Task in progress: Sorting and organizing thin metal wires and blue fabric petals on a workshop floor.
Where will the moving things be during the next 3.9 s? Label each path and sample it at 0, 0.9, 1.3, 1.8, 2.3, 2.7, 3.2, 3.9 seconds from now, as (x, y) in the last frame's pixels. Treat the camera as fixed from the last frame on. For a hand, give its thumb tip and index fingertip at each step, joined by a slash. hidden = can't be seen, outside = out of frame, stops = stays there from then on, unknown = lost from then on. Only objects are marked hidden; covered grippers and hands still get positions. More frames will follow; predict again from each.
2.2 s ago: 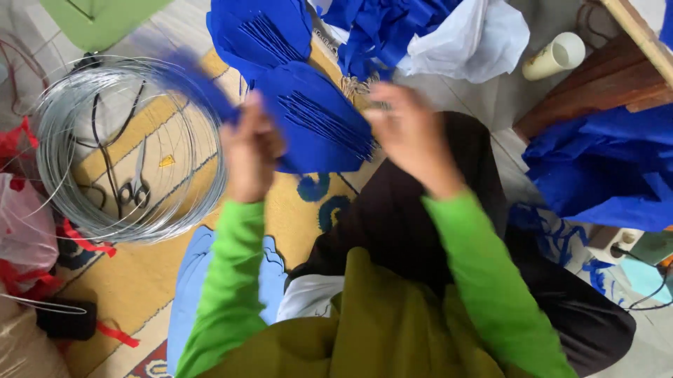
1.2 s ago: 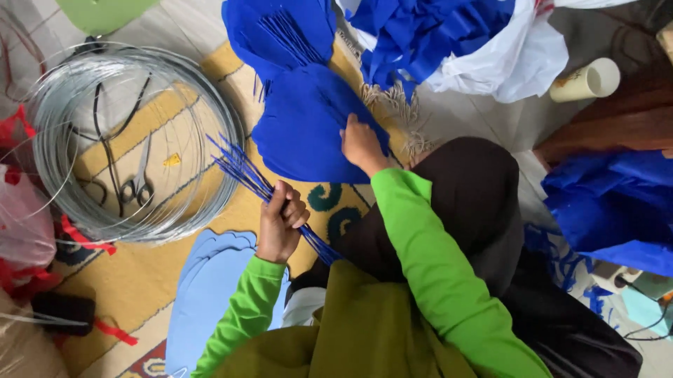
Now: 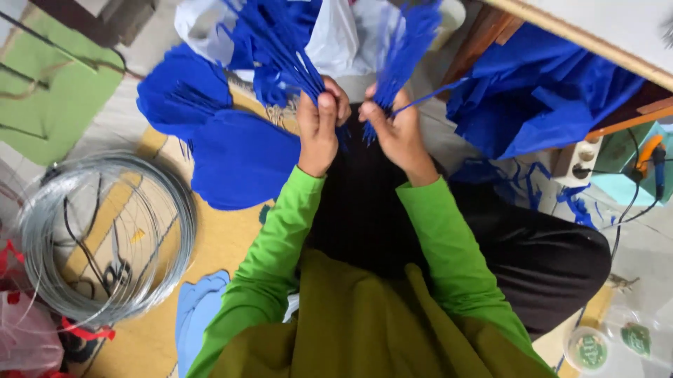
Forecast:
bundle of blue wrapped wires: (289, 55) (305, 53) (250, 52) (222, 167) (249, 169) (254, 182) (241, 174) (204, 167)
bundle of blue wrapped wires: (397, 68) (383, 87) (389, 54) (342, 110) (314, 119) (295, 141) (281, 141) (213, 136)
left hand: (321, 97)/(336, 92) (324, 93)/(344, 102) (287, 89)/(300, 94) (290, 168)/(290, 161) (316, 200)/(312, 191) (311, 210)/(305, 197) (294, 206)/(286, 190) (243, 194)/(236, 183)
right hand: (368, 102)/(369, 92) (366, 115)/(361, 125) (366, 99)/(362, 106) (325, 142)/(317, 152) (312, 159)/(289, 165) (296, 182)/(288, 182) (280, 180)/(275, 186) (222, 164)/(228, 174)

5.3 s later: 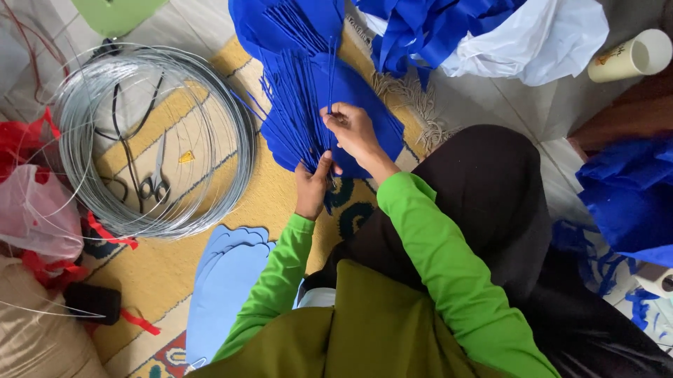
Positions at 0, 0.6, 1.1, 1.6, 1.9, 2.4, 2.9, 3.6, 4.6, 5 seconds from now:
bundle of blue wrapped wires: (297, 121) (267, 129) (255, 134) (290, 134) (278, 135) (274, 136) (301, 131) (279, 135) (295, 135) (281, 142)
left hand: (326, 149)/(334, 162) (302, 149)/(314, 160) (292, 147)/(299, 156) (321, 154)/(332, 163) (310, 153)/(320, 161) (307, 156)/(319, 158) (323, 157)/(337, 160) (311, 160)/(322, 162) (320, 159)/(334, 156) (313, 166)/(323, 163)
right hand: (326, 118)/(325, 116) (335, 105)/(331, 109) (348, 128)/(353, 133) (322, 114)/(322, 120) (330, 106)/(333, 110) (351, 130)/(354, 127) (317, 123)/(320, 126) (343, 98)/(347, 109) (319, 115)/(320, 122) (346, 99)/(344, 97)

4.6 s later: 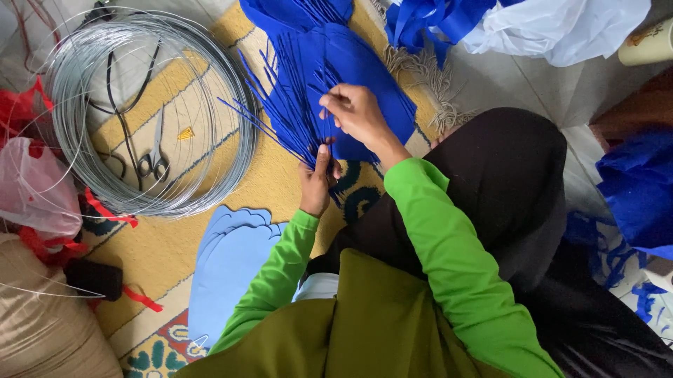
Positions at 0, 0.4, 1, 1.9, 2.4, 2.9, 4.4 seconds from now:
bundle of blue wrapped wires: (297, 118) (282, 124) (309, 119) (317, 116) (281, 126) (300, 124) (321, 129)
left hand: (322, 144)/(337, 141) (314, 151)/(326, 148) (334, 149)/(347, 147) (336, 150)/(351, 152) (316, 154)/(327, 151) (327, 152)/(337, 150) (342, 158)/(348, 169)
right hand: (323, 97)/(324, 105) (352, 80)/(349, 79) (329, 95)/(328, 98) (355, 77)/(349, 83) (374, 68)/(371, 69) (329, 95)/(336, 96) (353, 103)/(354, 106)

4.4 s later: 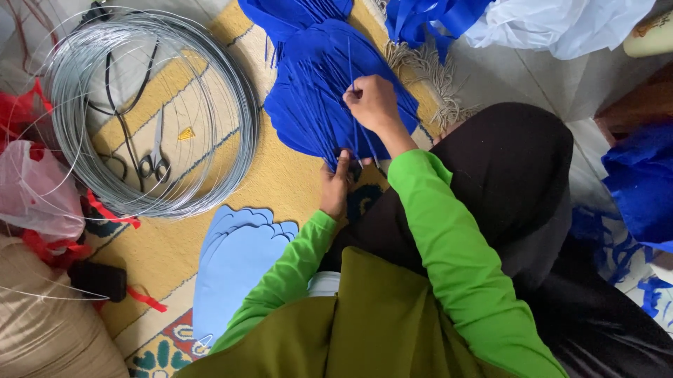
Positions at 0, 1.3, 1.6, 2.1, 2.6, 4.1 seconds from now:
bundle of blue wrapped wires: (319, 124) (310, 118) (313, 120) (296, 124) (298, 125) (257, 139)
left hand: (341, 153)/(346, 164) (336, 144)/(351, 143) (342, 148)/(355, 147) (329, 150)/(342, 148) (330, 147)/(343, 144) (289, 149)/(299, 143)
right hand: (350, 97)/(352, 100) (336, 88)/(336, 95) (354, 72)/(348, 76) (383, 61)/(375, 52) (329, 80)/(332, 77) (355, 92)/(364, 92)

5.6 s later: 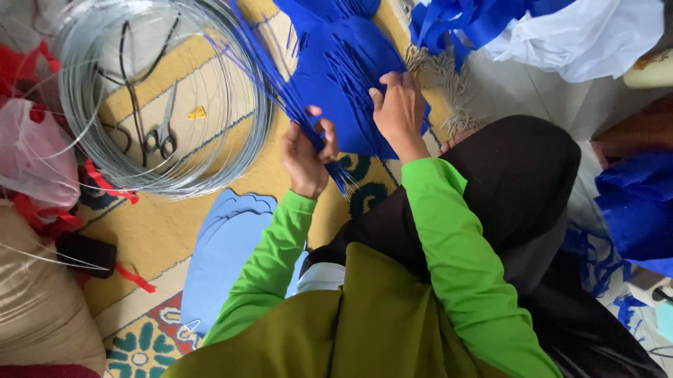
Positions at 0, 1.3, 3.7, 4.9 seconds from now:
bundle of blue wrapped wires: (286, 100) (487, 189) outside (368, 26)
left hand: (293, 122)/(315, 109) (430, 253)/(439, 253) (319, 162)/(304, 149) (327, 134)/(313, 130)
right hand: (373, 91)/(384, 83) (510, 243)/(496, 219) outside (381, 63)/(392, 55)

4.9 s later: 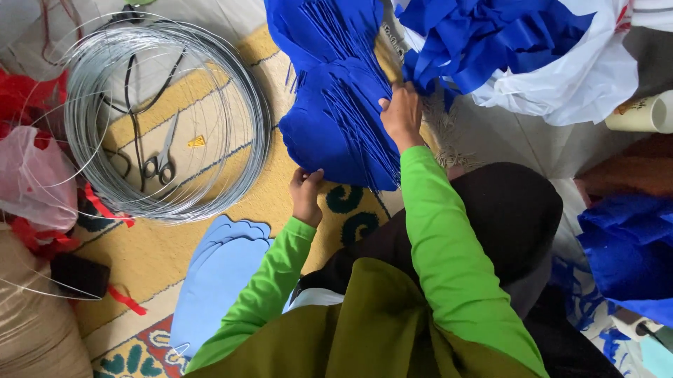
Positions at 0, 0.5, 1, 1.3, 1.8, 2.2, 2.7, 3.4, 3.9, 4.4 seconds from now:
bundle of blue wrapped wires: (370, 65) (372, 69) (372, 69) (369, 73) (356, 98) (347, 92) (337, 63) (349, 37) (383, 95) (483, 294)
bundle of blue wrapped wires: (360, 128) (357, 126) (351, 128) (350, 134) (346, 147) (342, 141) (333, 117) (331, 105) (306, 106) (306, 106)
stack of dark blue fabric petals: (342, 126) (338, 125) (336, 124) (334, 131) (333, 146) (328, 141) (318, 124) (316, 102) (300, 118) (300, 118)
left hand: (327, 168)/(313, 163) (323, 164)/(311, 160) (323, 165)/(314, 163) (324, 174)/(315, 172) (329, 189)/(321, 183) (330, 187)/(320, 178) (330, 170)/(317, 158) (318, 152)/(310, 146) (337, 191)/(332, 185) (479, 316)/(492, 279)
right hand: (382, 100)/(393, 93) (378, 108)/(391, 95) (373, 114)/(384, 105) (368, 120)/(382, 107) (369, 127)/(374, 121) (365, 117)/(367, 104) (353, 90)/(352, 72) (359, 71)/(354, 50) (381, 94)/(363, 102) (470, 302)/(444, 298)

